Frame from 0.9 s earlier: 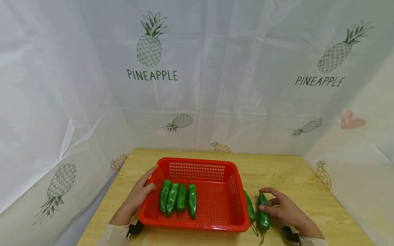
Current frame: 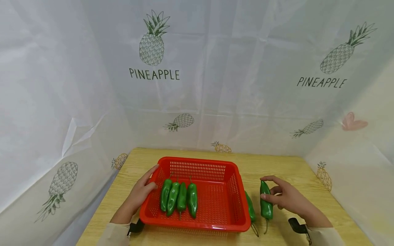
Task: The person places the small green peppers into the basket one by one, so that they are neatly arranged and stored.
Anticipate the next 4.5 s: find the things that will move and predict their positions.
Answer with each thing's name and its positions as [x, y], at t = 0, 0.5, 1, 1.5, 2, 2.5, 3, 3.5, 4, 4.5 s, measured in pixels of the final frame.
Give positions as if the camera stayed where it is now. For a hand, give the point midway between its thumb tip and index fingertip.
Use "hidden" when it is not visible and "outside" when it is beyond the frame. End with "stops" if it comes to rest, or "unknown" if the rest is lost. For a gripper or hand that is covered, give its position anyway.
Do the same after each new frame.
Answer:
small green pepper: [266, 201] [258, 186] [232, 175] [206, 170] [198, 177] [199, 186] [201, 192] [202, 195] [203, 197] [203, 199]
right hand: [265, 190] [258, 176] [231, 165] [206, 160] [195, 170] [195, 179] [198, 185] [199, 188] [200, 190] [200, 192]

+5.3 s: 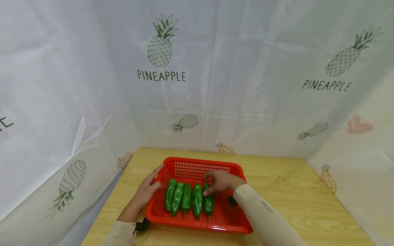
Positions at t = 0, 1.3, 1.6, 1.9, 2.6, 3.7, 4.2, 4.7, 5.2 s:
right hand: [204, 191] [238, 176] [251, 182] [259, 188] [258, 194] [259, 198] [256, 200] stops

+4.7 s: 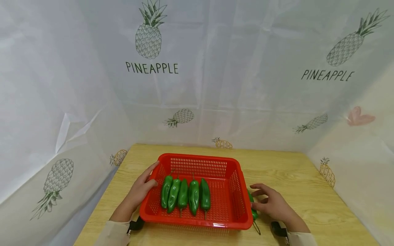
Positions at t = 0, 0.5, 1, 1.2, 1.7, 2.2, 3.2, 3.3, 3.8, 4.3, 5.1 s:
small green pepper: [252, 204] [253, 204] [254, 206] [255, 207] [254, 207] [254, 206] [256, 201] [256, 200] [258, 198] [263, 192] [235, 176]
right hand: [252, 198] [253, 198] [251, 200] [252, 200] [252, 201] [254, 200] [258, 195] [258, 195] [261, 192] [267, 185] [236, 169]

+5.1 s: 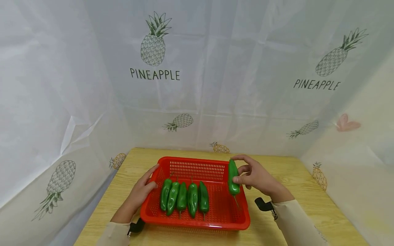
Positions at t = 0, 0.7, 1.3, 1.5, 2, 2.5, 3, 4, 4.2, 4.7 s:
small green pepper: [204, 198] [204, 198] [204, 198] [204, 198] [204, 198] [210, 203] [213, 203] stops
small green pepper: [233, 178] [203, 177] [202, 183] [202, 187] [200, 191] [201, 193] [201, 195] stops
right hand: [235, 171] [204, 171] [201, 178] [201, 182] [198, 187] [198, 190] [197, 192] stops

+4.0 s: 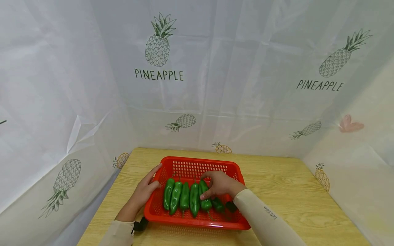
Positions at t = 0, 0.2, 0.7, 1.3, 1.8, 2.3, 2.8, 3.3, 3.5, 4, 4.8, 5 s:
right hand: [201, 192] [202, 193] [202, 195] [203, 194] [207, 188] [225, 182] [251, 185] [258, 185] [257, 187] [256, 189] [245, 199] [244, 201]

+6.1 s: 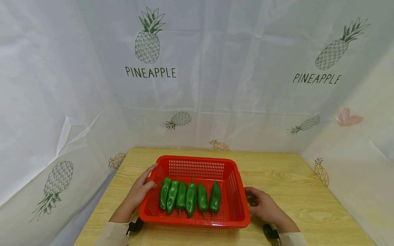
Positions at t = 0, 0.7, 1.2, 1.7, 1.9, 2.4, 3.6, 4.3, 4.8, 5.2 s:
small green pepper: hidden [247, 198] [248, 199] [249, 200] [250, 199] [250, 200] [253, 194] [250, 178] [221, 176] [205, 178]
right hand: [242, 202] [246, 200] [246, 199] [248, 198] [248, 197] [248, 198] [257, 188] [254, 172] [223, 169] [204, 172]

